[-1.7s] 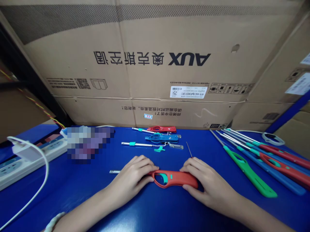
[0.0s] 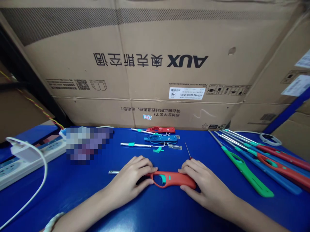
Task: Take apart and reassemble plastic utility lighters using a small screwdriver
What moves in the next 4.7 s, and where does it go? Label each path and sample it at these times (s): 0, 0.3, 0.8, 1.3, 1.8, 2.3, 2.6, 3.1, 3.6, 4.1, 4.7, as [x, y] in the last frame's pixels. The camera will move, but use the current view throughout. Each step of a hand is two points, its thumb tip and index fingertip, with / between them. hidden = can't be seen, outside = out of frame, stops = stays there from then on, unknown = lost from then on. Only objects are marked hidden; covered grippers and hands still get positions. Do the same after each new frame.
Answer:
right hand: [183, 184]/[179, 178] [184, 182]/[180, 176] [183, 183]/[180, 177] [182, 184]/[179, 179] [181, 184]/[179, 180] [182, 180]/[179, 176] [181, 178]/[180, 177] [180, 178]/[179, 177] [181, 179]/[178, 178] [181, 181]/[177, 178] [180, 184]/[177, 178]

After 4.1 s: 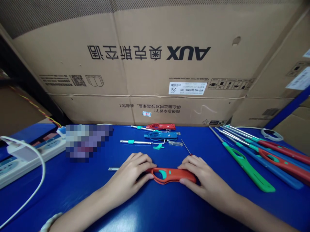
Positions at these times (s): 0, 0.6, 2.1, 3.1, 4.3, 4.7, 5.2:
red utility lighter: [164, 175] [164, 176] [160, 183] [176, 162] [166, 181] [161, 176] [159, 191]
left hand: [154, 174]/[158, 170] [154, 175]/[157, 174] [160, 184]/[155, 180] [142, 153]/[142, 150] [155, 177]/[152, 180] [153, 175]/[157, 173] [162, 195]/[175, 183]
right hand: [182, 177]/[178, 175] [181, 180]/[178, 175] [181, 195]/[174, 180] [188, 169]/[187, 168] [185, 189]/[178, 181] [185, 183]/[179, 174] [180, 201]/[176, 184]

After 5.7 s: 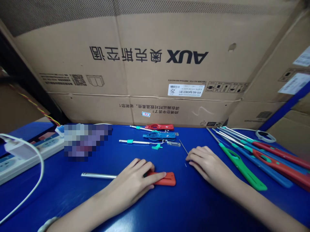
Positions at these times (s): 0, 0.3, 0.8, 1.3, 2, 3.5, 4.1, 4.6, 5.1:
small purple-handled screwdriver: [187, 153] [187, 153] [187, 153] [187, 153] [187, 153] [187, 153] [203, 142] [198, 160] [192, 165]
tiny screw: [186, 165] [186, 166] [181, 172] [176, 181] [174, 180] hidden hidden hidden hidden
left hand: [153, 182]/[166, 175] [152, 183]/[166, 177] [151, 184]/[166, 177] [153, 188]/[171, 182] stops
right hand: [191, 160]/[187, 163] [189, 163]/[187, 167] [187, 163]/[188, 170] [178, 179]/[180, 186] [177, 178]/[179, 186] [182, 171]/[182, 173] [210, 143]/[213, 145] [207, 150]/[201, 148] [202, 157]/[195, 155]

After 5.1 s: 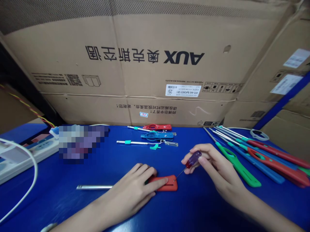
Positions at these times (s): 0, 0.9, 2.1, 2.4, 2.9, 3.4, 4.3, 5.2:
red utility lighter: [149, 183] [149, 183] [149, 184] [150, 181] [150, 175] stops
small purple-handled screwdriver: [189, 164] [179, 162] [180, 165] [180, 163] [182, 158] stops
left hand: [152, 188]/[168, 182] [151, 188]/[169, 181] [152, 188]/[170, 181] [152, 184]/[167, 177] [152, 178]/[162, 171] [145, 183]/[166, 172] stops
right hand: [199, 156]/[193, 154] [178, 161]/[173, 158] [178, 166]/[172, 164] [180, 164]/[167, 158] [180, 159]/[172, 154] [183, 160]/[168, 148] [181, 157]/[177, 158] [183, 160]/[169, 156]

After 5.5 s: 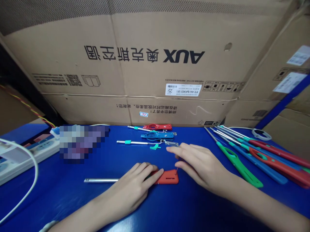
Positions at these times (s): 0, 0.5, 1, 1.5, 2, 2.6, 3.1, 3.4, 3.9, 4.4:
red utility lighter: [152, 176] [148, 176] [149, 176] [149, 178] [149, 183] [152, 178] [152, 181] [149, 186] [150, 186] [150, 174]
small purple-handled screwdriver: [180, 160] [180, 160] [181, 162] [183, 159] [188, 154] [183, 162] [182, 163] [181, 163] [185, 166] [188, 163]
left hand: [148, 182]/[166, 173] [148, 183]/[166, 174] [147, 183]/[166, 173] [148, 183]/[165, 173] [148, 181]/[161, 169] [148, 179]/[161, 168] [149, 180]/[161, 168] [148, 180]/[161, 168] [139, 177]/[155, 165] [130, 169]/[134, 168]
right hand: [179, 162]/[168, 153] [178, 160]/[177, 161] [182, 163]/[173, 156] [179, 155]/[178, 155] [186, 150]/[185, 152] [184, 163]/[177, 165] [175, 164]/[177, 166] [174, 161]/[177, 164] [185, 165]/[179, 167] [181, 163]/[184, 164]

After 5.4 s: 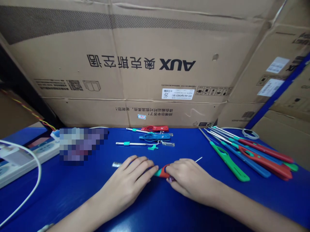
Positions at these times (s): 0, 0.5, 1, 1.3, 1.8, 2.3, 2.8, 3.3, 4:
red utility lighter: [167, 171] [222, 160] [221, 155] [220, 151] stops
small purple-handled screwdriver: [183, 171] hidden hidden hidden hidden [193, 151] stops
blue lighter shell half: [155, 135] [155, 135] [155, 135] [155, 135] [155, 135] [154, 134] [159, 131] [159, 134] [155, 147]
blue lighter shell half: [155, 138] [155, 138] [155, 138] [155, 138] [155, 138] [155, 138] [157, 138] [156, 142] [155, 166]
lighter mechanism with metal tube and clear tank: [143, 144] [143, 144] [143, 144] [143, 144] [143, 144] [143, 144] [144, 143] [143, 147] [142, 179]
small teal trigger piece: [153, 148] [153, 148] [153, 148] [153, 148] [153, 148] [153, 148] hidden hidden [161, 186]
left hand: [148, 176]/[158, 169] [144, 174]/[161, 164] [145, 177]/[160, 167] [145, 177]/[160, 167] [146, 177]/[159, 168] [149, 162]/[157, 150] [160, 155]/[164, 142] [160, 161]/[164, 147] [163, 200]/[169, 172]
right hand: [171, 178]/[170, 179] [205, 148]/[207, 148] unknown

